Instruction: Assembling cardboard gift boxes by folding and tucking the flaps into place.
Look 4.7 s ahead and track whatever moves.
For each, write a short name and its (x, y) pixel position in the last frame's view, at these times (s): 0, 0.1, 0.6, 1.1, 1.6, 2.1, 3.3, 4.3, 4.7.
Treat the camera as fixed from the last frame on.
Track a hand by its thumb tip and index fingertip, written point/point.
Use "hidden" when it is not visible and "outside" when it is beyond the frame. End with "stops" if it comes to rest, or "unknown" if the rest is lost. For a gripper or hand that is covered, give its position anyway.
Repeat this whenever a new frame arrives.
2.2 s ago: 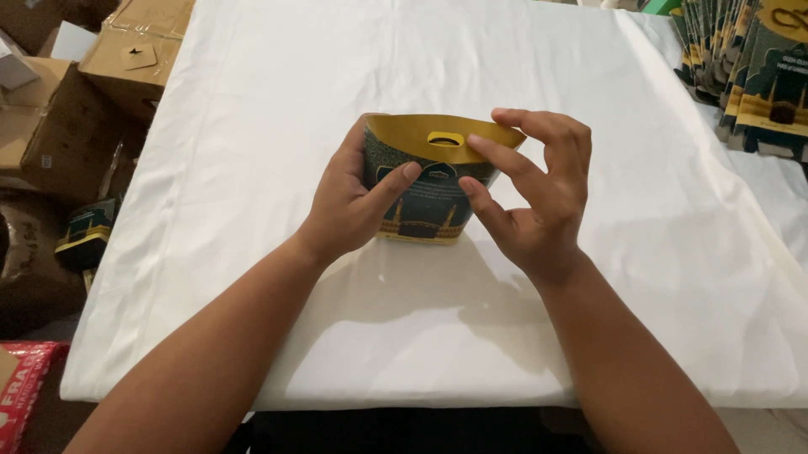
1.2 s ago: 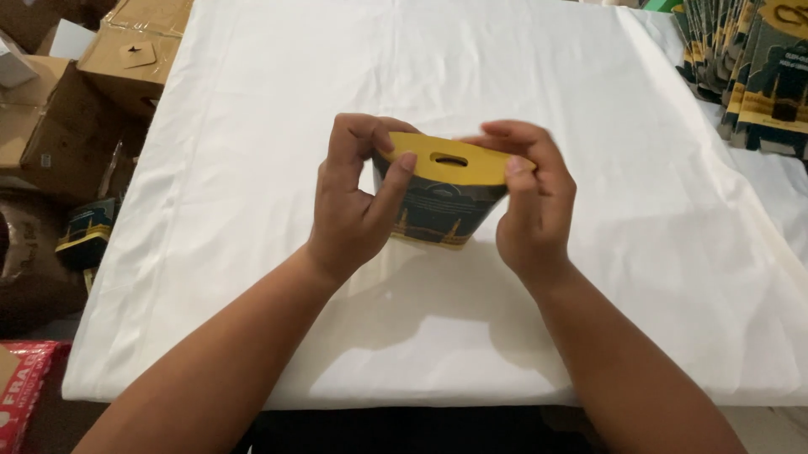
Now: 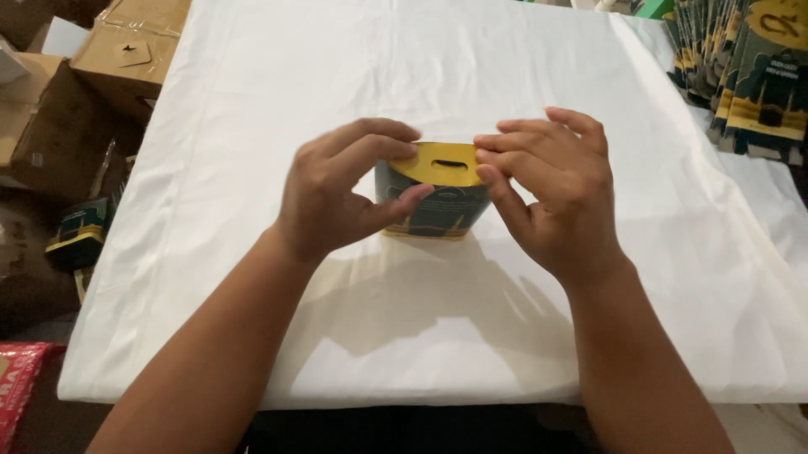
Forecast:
green and gold cardboard gift box: (436, 192) (433, 191) (426, 193) (427, 197) (431, 194) (430, 195) (431, 140) (433, 142) (440, 143)
left hand: (429, 183)/(406, 156) (429, 182)/(410, 156) (424, 177)/(410, 152) (427, 178)/(416, 151) (427, 174)/(413, 149) (428, 178)/(418, 166) (402, 141)/(350, 59) (425, 138)/(445, 165) (422, 134)/(433, 151)
right hand: (487, 159)/(482, 172) (478, 162)/(486, 168) (459, 152)/(468, 165) (448, 173)/(443, 160) (461, 164)/(443, 148) (476, 157)/(461, 167) (472, 129)/(502, 66) (455, 150)/(509, 88) (484, 138)/(464, 118)

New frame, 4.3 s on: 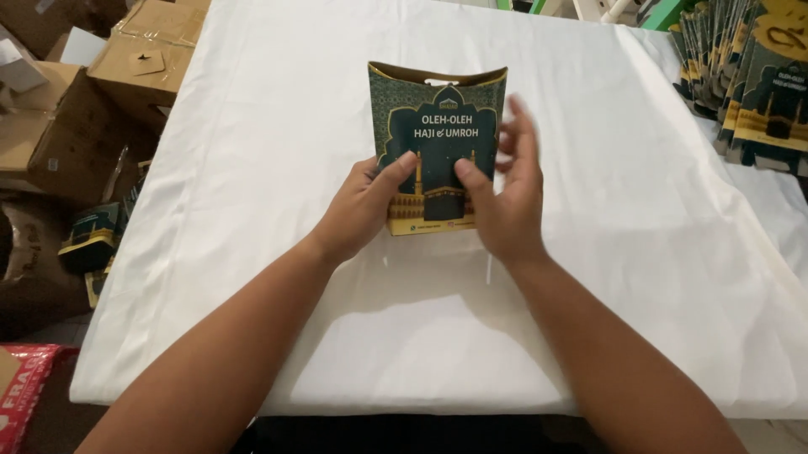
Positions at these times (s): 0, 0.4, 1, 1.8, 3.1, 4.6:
green and gold cardboard gift box: (437, 154) (443, 155) (271, 27) (67, 219) hidden hidden
green and gold cardboard gift box: (774, 93) (774, 93) hidden hidden (775, 94) (425, 150)
left hand: (428, 150)/(449, 175) (426, 146)/(437, 162) (250, 70)/(217, 51) outside (457, 186)/(451, 154) (389, 142)/(356, 84)
right hand: (459, 162)/(512, 101) (487, 149)/(468, 130) (482, 155)/(460, 141) (435, 186)/(421, 192) (735, 121)/(770, 109) (466, 162)/(447, 131)

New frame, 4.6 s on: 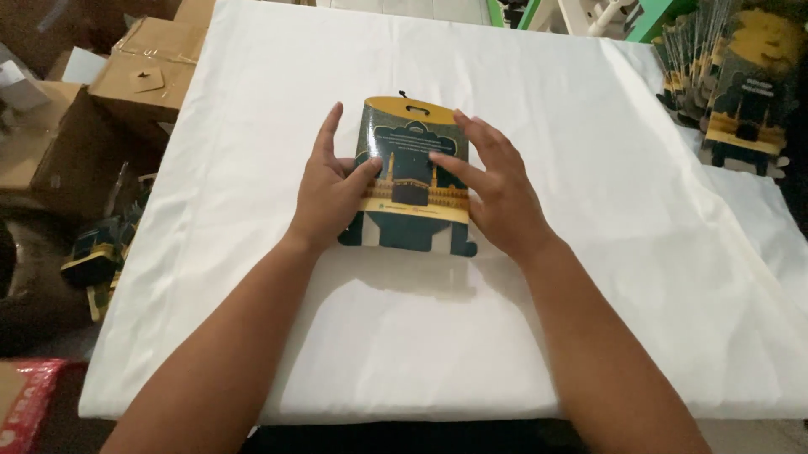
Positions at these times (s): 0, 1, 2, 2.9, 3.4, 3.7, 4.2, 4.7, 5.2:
green and gold cardboard gift box: (410, 174) (424, 158) (434, 166) (431, 176) (436, 193) (438, 194) (433, 197) (423, 193) (431, 178)
left hand: (376, 166)/(344, 111) (376, 162)/(387, 154) (406, 195)/(379, 121) (446, 226)/(407, 139) (404, 206)/(414, 171) (401, 206)/(412, 188) (390, 192)/(400, 185) (368, 161)/(384, 157) (419, 217)/(425, 190)
right hand: (452, 182)/(432, 153) (462, 169)/(445, 161) (464, 183)/(506, 115) (456, 203)/(455, 159) (462, 203)/(453, 169) (467, 203)/(454, 179) (471, 200)/(473, 194) (502, 211)/(487, 185) (430, 226)/(483, 187)

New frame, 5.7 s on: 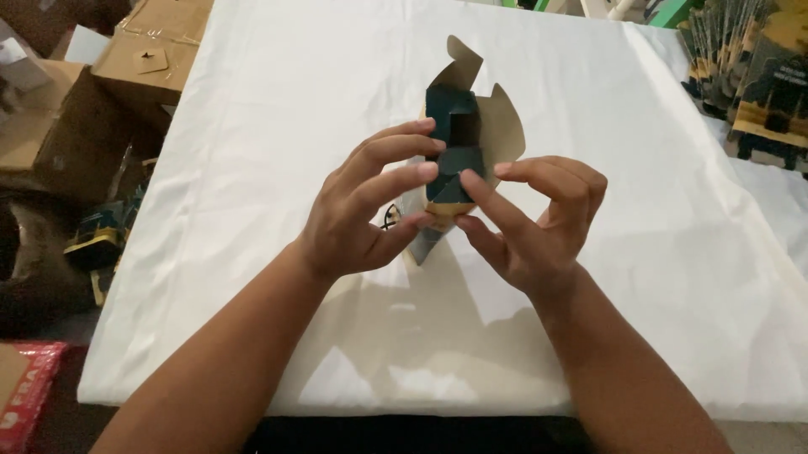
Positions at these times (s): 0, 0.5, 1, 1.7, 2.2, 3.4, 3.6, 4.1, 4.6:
green and gold cardboard gift box: (457, 161) (457, 161) (460, 159) (455, 153) (447, 161) (440, 162) (440, 163) (438, 163) (450, 149)
left hand: (421, 216)/(430, 171) (412, 209)/(434, 199) (425, 229)/(437, 191) (445, 216)/(411, 179) (466, 244)/(462, 206) (433, 220)/(454, 214) (434, 226)/(455, 218) (426, 226)/(439, 219) (421, 178)/(409, 160)
right hand: (464, 212)/(466, 178) (456, 203)/(450, 193) (464, 225)/(479, 190) (484, 160)/(480, 142) (491, 231)/(479, 197) (477, 199)/(455, 196) (478, 208)/(446, 207) (473, 205)/(470, 205) (481, 226)/(507, 186)

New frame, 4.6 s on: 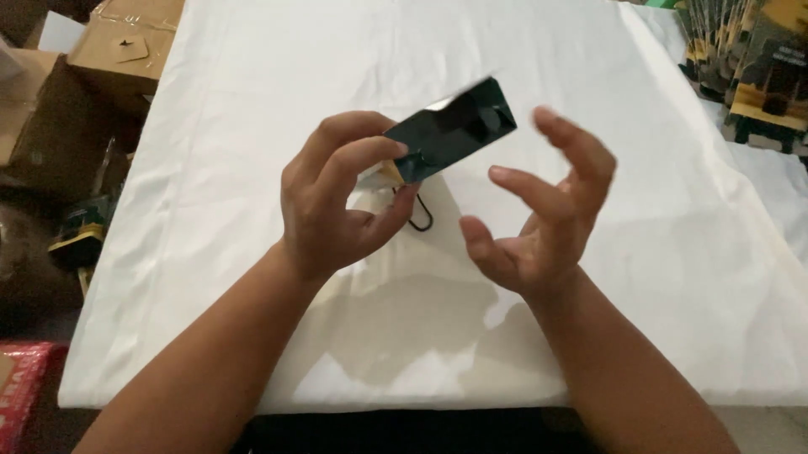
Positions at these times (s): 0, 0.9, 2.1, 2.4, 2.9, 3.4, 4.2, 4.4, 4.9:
green and gold cardboard gift box: (439, 136) (462, 159) (451, 163) (440, 157) (436, 162) (427, 168) (414, 168) (415, 168) (434, 126)
left hand: (410, 168)/(396, 149) (433, 186)/(429, 169) (434, 189)/(436, 149) (403, 160)/(407, 118) (411, 161)/(430, 160) (444, 201)/(434, 183) (423, 187)/(425, 188) (423, 184)/(426, 185) (396, 145)/(395, 112)
right hand: (473, 217)/(499, 175) (481, 163)/(470, 171) (495, 180)/(469, 170) (478, 164)/(474, 129) (470, 164)/(481, 170) (456, 180)/(460, 183) (443, 191)/(444, 175) (444, 188)/(437, 170) (473, 155)/(503, 110)

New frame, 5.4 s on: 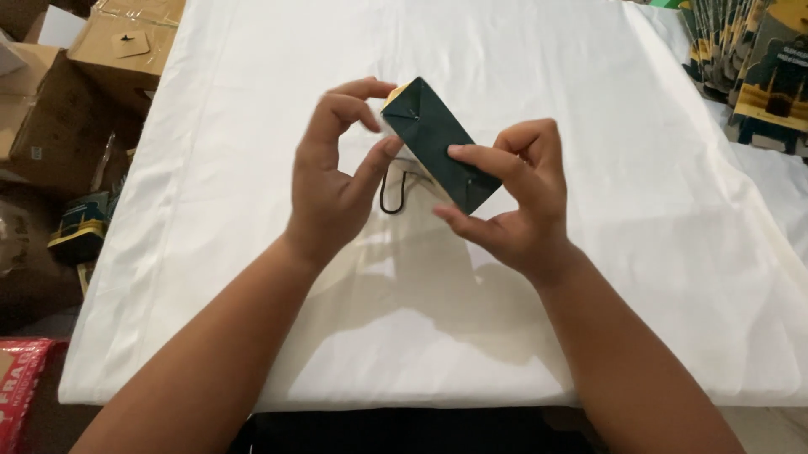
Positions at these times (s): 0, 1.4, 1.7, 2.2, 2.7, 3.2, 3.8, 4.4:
green and gold cardboard gift box: (437, 146) (444, 145) (452, 153) (454, 168) (457, 165) (449, 162) (458, 124) (442, 134)
left hand: (393, 135)/(372, 134) (451, 224)/(433, 137) (451, 230)/(443, 167) (460, 241)/(450, 191) (461, 243)/(453, 192) (465, 241)/(460, 196) (465, 202)/(420, 99) (420, 159)/(399, 112)
right hand: (435, 206)/(461, 150) (486, 179)/(503, 117) (486, 201)/(486, 132) (502, 170)/(528, 158) (510, 154)/(535, 148) (505, 160)/(491, 155) (480, 169)/(531, 99) (475, 157)/(542, 88)

